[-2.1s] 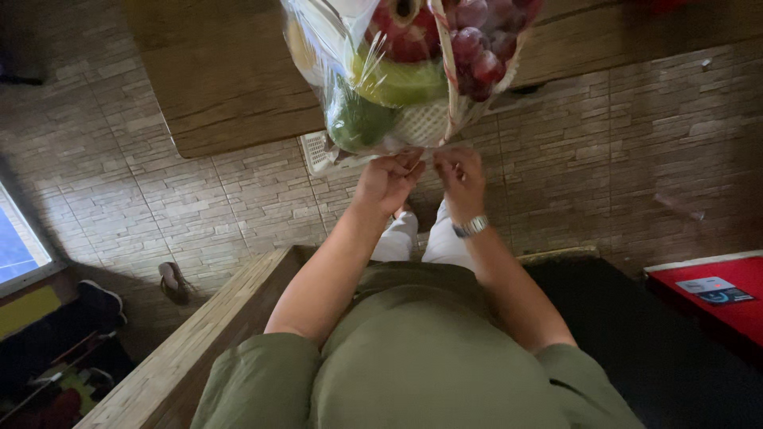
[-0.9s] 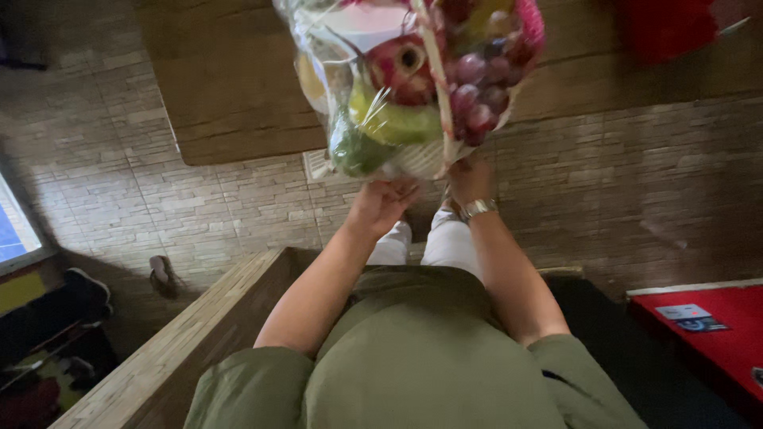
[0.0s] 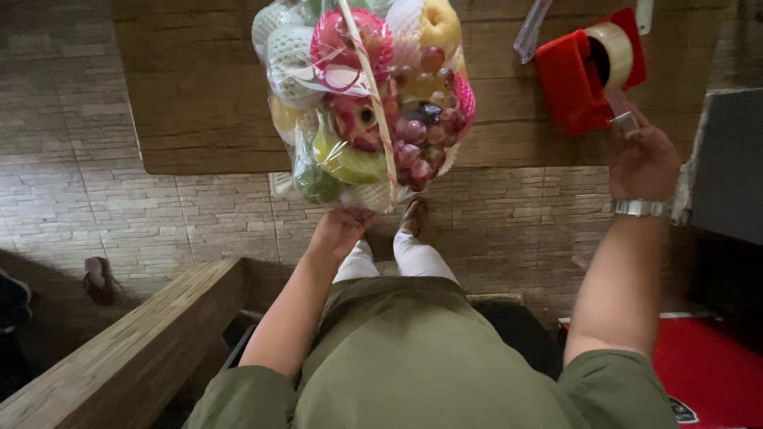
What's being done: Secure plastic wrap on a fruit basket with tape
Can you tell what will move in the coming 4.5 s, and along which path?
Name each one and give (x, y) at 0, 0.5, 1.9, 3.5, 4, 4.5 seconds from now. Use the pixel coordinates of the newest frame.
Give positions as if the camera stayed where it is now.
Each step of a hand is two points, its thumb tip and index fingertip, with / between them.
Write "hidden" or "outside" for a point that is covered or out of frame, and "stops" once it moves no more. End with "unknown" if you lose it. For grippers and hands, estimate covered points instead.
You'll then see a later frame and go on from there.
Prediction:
short piece of clear tape: (621, 110) (459, 204) hidden hidden hidden hidden
long strip of clear tape: hidden hidden hidden (653, 213) (667, 265) (636, 258)
left hand: (357, 233)/(359, 221) (355, 232)/(348, 232) (342, 231)/(333, 215) (613, 134)/(616, 128) (624, 135)/(610, 140) (560, 166)/(550, 154)
right hand: (639, 136)/(638, 140) (480, 214)/(468, 215) (395, 211)/(395, 209) (705, 318)/(688, 314) unknown

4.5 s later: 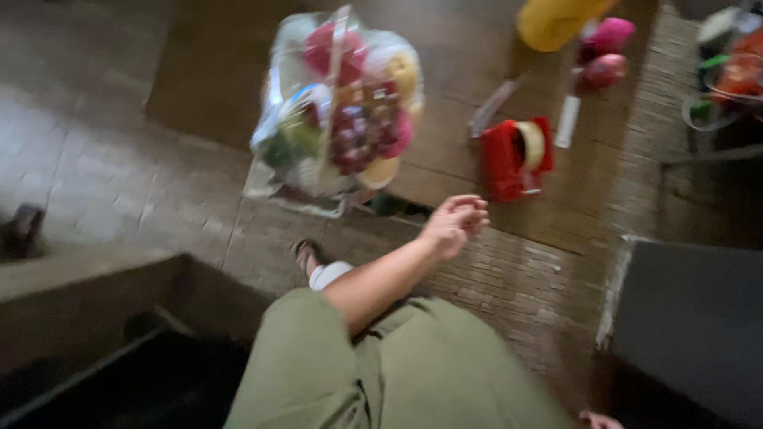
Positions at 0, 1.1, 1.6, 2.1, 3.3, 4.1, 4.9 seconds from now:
plastic-wrapped fruit basket: (337, 105) (337, 105) (337, 105) (337, 105) (339, 94) (355, 82) (357, 81)
long strip of clear tape: (531, 322) (311, 207) (317, 182) (323, 188) hidden hidden hidden
left hand: (478, 213)/(472, 203) (193, 193)/(172, 188) (213, 132)/(178, 115) (277, 106)/(258, 69) (263, 124)/(294, 120) (313, 139)/(294, 142) (293, 189)/(293, 183)
right hand: (576, 406)/(575, 395) (437, 222)/(434, 220) (428, 170)/(435, 172) (427, 167)/(430, 138) (423, 97)/(387, 91) (527, 186)/(522, 197) (535, 200)/(537, 202)

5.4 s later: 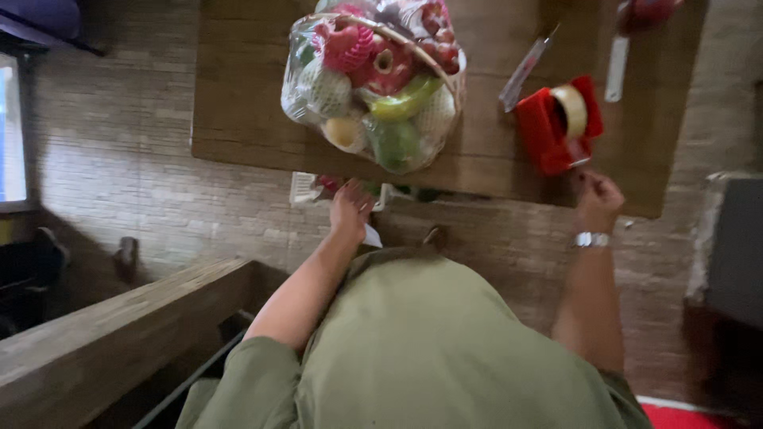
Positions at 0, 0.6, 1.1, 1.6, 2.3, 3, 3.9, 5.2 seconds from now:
plastic-wrapped fruit basket: (376, 81) (387, 86) (381, 84) (384, 84) (384, 79) (376, 78) (380, 81) (386, 124)
short piece of clear tape: (579, 164) (391, 193) (374, 162) (370, 159) hidden hidden hidden hidden
short piece of clear tape: hidden hidden hidden hidden hidden hidden (572, 165) (473, 181)
left hand: (350, 194)/(354, 189) (339, 165)/(348, 159) (317, 164)/(331, 158) (319, 164)/(332, 158) (323, 161)/(335, 156) (351, 174)/(360, 152) (354, 173)/(365, 156) (300, 182)/(307, 161)
right hand: (581, 182)/(580, 181) (388, 209)/(388, 207) (372, 170)/(371, 170) (367, 165)/(364, 165) (378, 167)/(373, 185) (556, 173)/(576, 169) (577, 180)/(578, 182) (464, 196)/(479, 186)

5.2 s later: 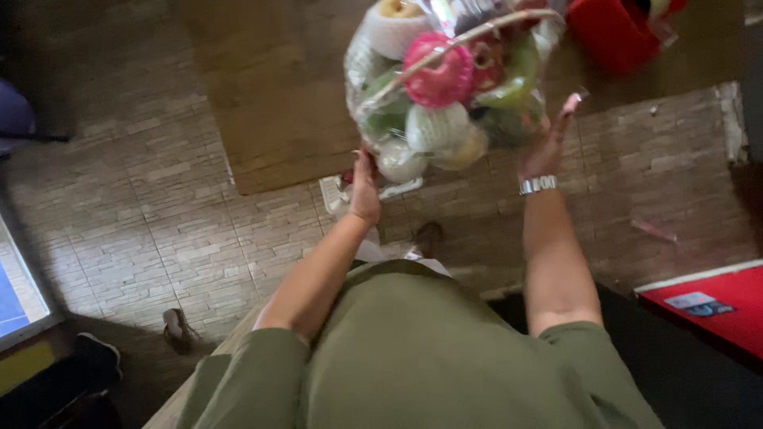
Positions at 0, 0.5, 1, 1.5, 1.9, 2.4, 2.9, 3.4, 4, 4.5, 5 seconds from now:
plastic-wrapped fruit basket: (451, 74) (436, 90) (436, 90) (458, 96) (462, 98) (462, 90) (457, 84) (459, 83) (455, 87) (458, 80) (458, 80)
short piece of clear tape: (577, 98) (497, 179) (484, 190) (477, 185) (479, 187) (526, 177) (533, 173) (505, 165) (489, 160) (473, 247) (471, 285)
left hand: (370, 175)/(371, 150) (361, 182)/(357, 174) (442, 205)/(457, 189) (454, 200)/(480, 182) (471, 196)/(495, 175) (463, 218)/(480, 200) (433, 238)/(447, 221) (423, 237)/(434, 228) (418, 234)/(428, 226) (469, 253)/(466, 231) (454, 291)/(445, 287)
right hand: (576, 117)/(582, 102) (493, 197)/(499, 190) (497, 203)/(491, 197) (486, 203)/(481, 198) (480, 200)/(478, 194) (489, 205)/(520, 186) (535, 188)/(551, 185) (506, 183)/(515, 193) (491, 175)/(500, 188) (462, 257)/(491, 268) (526, 297)/(541, 247)

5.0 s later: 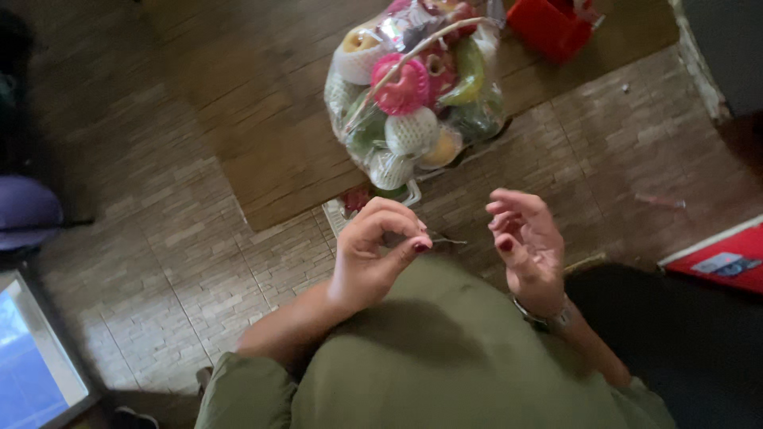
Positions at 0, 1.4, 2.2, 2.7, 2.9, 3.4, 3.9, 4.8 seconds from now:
short piece of clear tape: (445, 240) (436, 240) (430, 200) (463, 157) (457, 147) (456, 164) hidden hidden
left hand: (431, 247)/(424, 246) (434, 246)/(427, 246) (416, 185)/(408, 178) (350, 144)/(327, 96) (346, 142)/(328, 97) (384, 179)/(337, 104) (388, 183)/(334, 109) (371, 169)/(323, 124)
right hand: (499, 245)/(504, 203) (442, 252)/(444, 230) (443, 205)/(442, 202) (465, 167)/(478, 171) (459, 164)/(466, 172) (454, 175)/(455, 181) (443, 181)/(441, 186) (518, 128)/(502, 115)

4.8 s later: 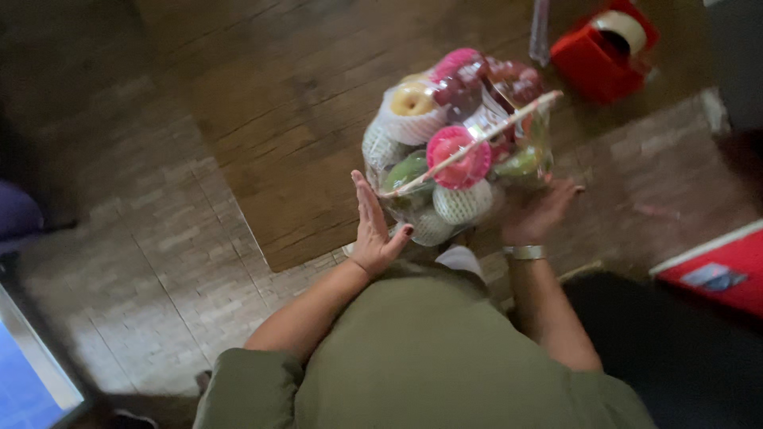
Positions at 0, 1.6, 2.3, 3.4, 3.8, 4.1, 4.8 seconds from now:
plastic-wrapped fruit basket: (459, 145) (391, 128) (377, 123) (431, 116) (429, 127) (422, 132) (414, 131)
left hand: (414, 234)/(365, 187) (285, 147)/(311, 130) (366, 217)/(350, 206) (492, 183)/(493, 175) (481, 196)/(500, 179) (470, 210)/(490, 191) (462, 223)/(481, 198)
right hand: (567, 193)/(550, 177) (507, 176)/(480, 169) (435, 34)/(412, 47) (664, 67)/(662, 62) (652, 77)/(652, 83) (651, 74)/(658, 80) (666, 96)/(671, 96)

